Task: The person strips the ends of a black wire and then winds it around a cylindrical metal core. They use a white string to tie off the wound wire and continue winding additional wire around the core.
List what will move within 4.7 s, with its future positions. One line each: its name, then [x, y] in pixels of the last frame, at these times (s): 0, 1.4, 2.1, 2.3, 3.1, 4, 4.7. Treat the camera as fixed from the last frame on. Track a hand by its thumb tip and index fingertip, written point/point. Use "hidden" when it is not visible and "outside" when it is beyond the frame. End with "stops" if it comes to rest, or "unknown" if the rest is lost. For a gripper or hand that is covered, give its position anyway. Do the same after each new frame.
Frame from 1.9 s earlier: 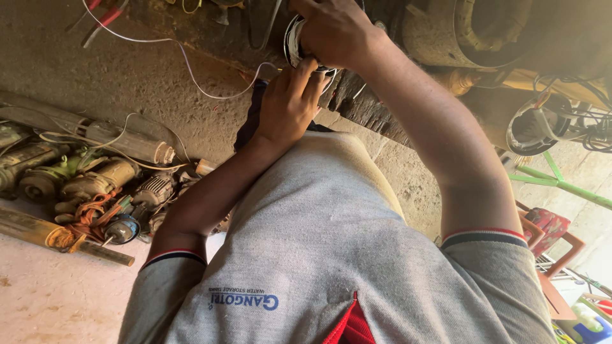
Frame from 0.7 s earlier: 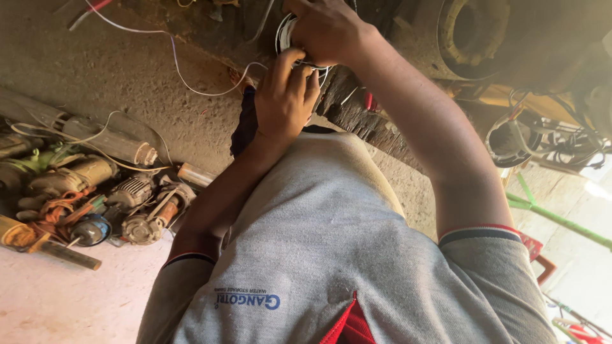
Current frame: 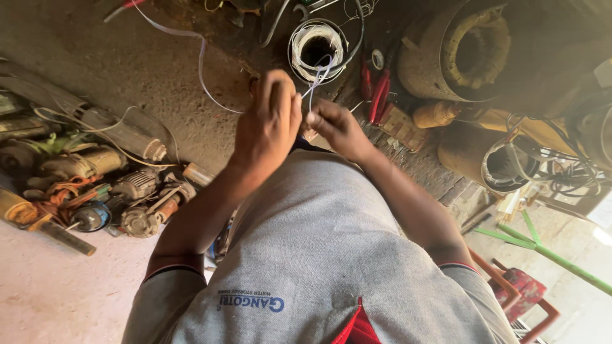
cylindrical metal stator with white windings: [318, 52] [332, 56] [330, 49] [324, 53] [343, 61] stops
white string: [229, 109] [275, 143] [331, 83] [314, 81] [297, 120] [282, 119] [312, 100]
left hand: [299, 94]/[290, 91] [331, 16]/[323, 27] [310, 79]/[312, 62] [305, 71]/[308, 61] [322, 63]/[290, 49] [298, 3]/[288, 31] [322, 143]/[317, 131]
right hand: [304, 125]/[304, 124] [314, 161]/[316, 170] [324, 88]/[328, 70] [323, 86]/[320, 77] [345, 121]/[333, 128] [332, 125]/[326, 143] [327, 123]/[321, 117]

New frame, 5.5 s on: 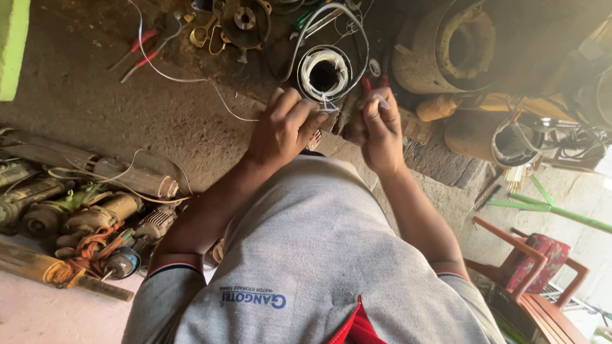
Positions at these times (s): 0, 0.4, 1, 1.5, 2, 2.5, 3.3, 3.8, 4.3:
white string: [244, 118] [286, 93] [282, 83] [282, 83] [282, 83] [236, 109] [259, 112] [225, 124] [251, 116]
brass-handled scissors: [207, 31] [207, 31] [202, 36] [199, 41] [321, 135] [421, 140] [344, 81] [394, 81] [373, 52]
left hand: [326, 122]/[310, 111] [262, 86]/[246, 102] [230, 39]/outside [196, 46]/[212, 49] [329, 155]/[324, 134] [346, 103]/[342, 79] [325, 109]/[318, 115] [289, 126]/[280, 122] [345, 122]/[348, 122]
right hand: [368, 100]/[363, 108] [390, 72]/[385, 76] [379, 122]/[375, 114] [348, 141]/[342, 143] [333, 183]/[331, 172] [390, 164]/[394, 166] [353, 120]/[365, 99] [377, 107]/[374, 111] [354, 120]/[343, 110]

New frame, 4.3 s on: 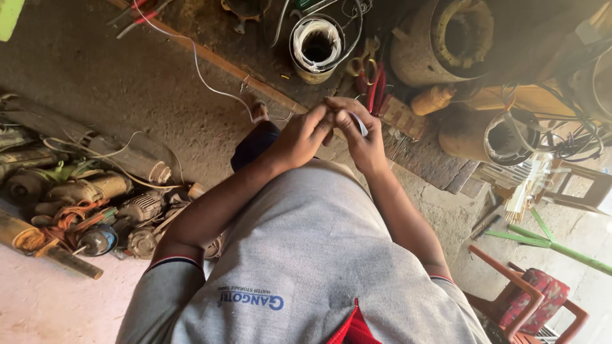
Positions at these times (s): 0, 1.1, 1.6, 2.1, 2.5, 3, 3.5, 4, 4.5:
cylindrical metal stator with white windings: [317, 48] [319, 61] [313, 45] [309, 41] [307, 36] [301, 37] [294, 33] [293, 35] [288, 22]
white string: [234, 97] [231, 80] [206, 2] [206, 2] [206, 2] [206, 2] [206, 2] [206, 2] [205, 31]
black cable: [360, 14] [313, 3] outside outside outside outside outside stops
left hand: [332, 119]/[335, 121] [334, 96]/[328, 74] [302, 76]/[309, 66] [309, 73]/[308, 67] [312, 84]/[307, 69] [305, 72]/[324, 61] [322, 74]/[312, 65] [318, 75]/[305, 74] [314, 75]/[305, 50]
right hand: [341, 118]/[332, 108] [345, 62]/[351, 45] [329, 81]/[323, 62] [332, 68]/[324, 60] [338, 59]/[325, 55] [334, 60]/[339, 40] [325, 43]/[331, 22] [339, 55]/[345, 42] [350, 81]/[342, 91]

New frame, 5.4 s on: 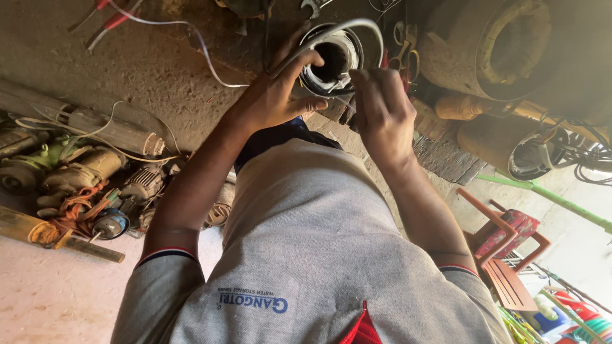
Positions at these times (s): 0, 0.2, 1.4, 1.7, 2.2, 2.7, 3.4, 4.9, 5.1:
cylindrical metal stator with white windings: [329, 60] [327, 62] [336, 52] [338, 53] [333, 52] [337, 69] [340, 75] stops
white string: [228, 85] [228, 43] [234, 30] [236, 40] [228, 30] [233, 19] [238, 27] [226, 64] [226, 71]
black cable: [356, 22] [360, 15] outside outside outside [378, 29] [380, 47] [380, 64] [379, 64]
left hand: [326, 108]/[317, 64] [326, 107]/[307, 82] [347, 101]/[331, 80] [352, 95]/[332, 78] [338, 109]/[313, 21] [330, 111]/[332, 44] [332, 89]/[341, 53] [335, 124]/[343, 57] [339, 122]/[342, 52]
right hand: [358, 80]/[355, 69] [349, 85]/[346, 71] [356, 75]/[353, 58] [363, 58]/[363, 43] [372, 62]/[370, 47] [357, 84]/[357, 70] [349, 101]/[343, 81] [342, 101]/[342, 100] [343, 94]/[339, 94]

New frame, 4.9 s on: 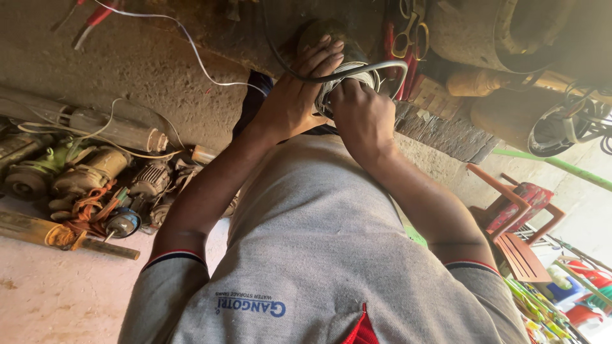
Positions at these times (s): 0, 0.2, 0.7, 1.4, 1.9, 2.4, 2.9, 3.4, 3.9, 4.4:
cylindrical metal stator with white windings: [344, 78] [342, 75] [340, 75] [337, 63] [341, 57] [340, 56] [333, 54] [330, 53] [339, 70] [339, 70]
white string: [220, 83] [221, 82] [218, 97] [229, 104] [235, 96] [236, 92] [234, 96] [237, 96] [225, 137] [269, 84]
black cable: [377, 65] [375, 61] [377, 54] [387, 28] [390, 14] [364, 3] [381, 5] outside [376, 29] [376, 29]
left hand: [336, 122]/[339, 57] [340, 120]/[338, 52] [337, 117]/[333, 43] [342, 108]/[325, 26] [346, 95]/[332, 33] [346, 88]/[329, 39] [333, 93]/[327, 83] [340, 91]/[327, 90] [317, 120]/[318, 119] [323, 122]/[319, 106]
right hand: [342, 98]/[341, 98] [342, 91]/[339, 92] [347, 90]/[344, 91] [348, 69]/[349, 68] [354, 58]/[355, 58] [346, 55]/[351, 58] [348, 45]/[348, 41] [335, 49]/[341, 47] [335, 119]/[329, 111] [344, 116]/[347, 99]

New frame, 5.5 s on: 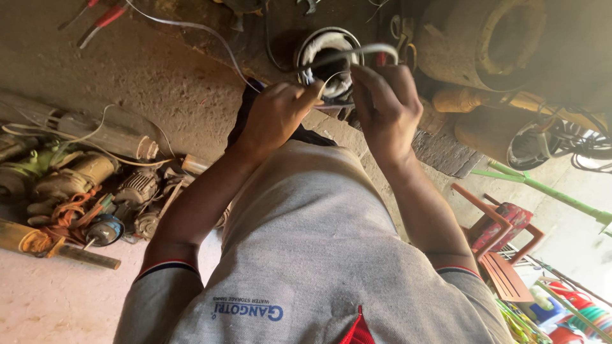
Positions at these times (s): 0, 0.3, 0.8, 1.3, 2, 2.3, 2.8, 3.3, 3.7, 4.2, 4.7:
cylindrical metal stator with white windings: [329, 63] [330, 61] [329, 63] [327, 64] [311, 61] [308, 61] [307, 59] [308, 62] [309, 59] [304, 62] [292, 56]
white string: [244, 78] [246, 71] [251, 69] [252, 73] [242, 85] [239, 74] [242, 80] [237, 89] [234, 74] [236, 89] [234, 88]
black cable: [368, 49] [365, 69] [359, 77] [359, 78] [357, 57] [351, 27] [349, 29] [343, 30] [312, 35] [285, 44] [266, 40]
left hand: [315, 103]/[325, 82] [311, 107]/[323, 94] [312, 111]/[323, 104] [312, 112]/[323, 105] [317, 106]/[318, 88] [321, 99]/[314, 93] [314, 96]/[311, 91] [303, 100]/[307, 90] [302, 102]/[307, 88] [309, 102]/[302, 88] [300, 89]/[291, 89]
right hand: [356, 80]/[358, 67] [354, 91]/[355, 78] [347, 92]/[338, 72] [344, 98]/[335, 81] [328, 70]/[327, 68] [327, 55]/[324, 46] [326, 58]/[325, 57] [319, 53]/[320, 49] [323, 56]/[326, 54] [322, 53]/[324, 54] [312, 49]/[311, 49]

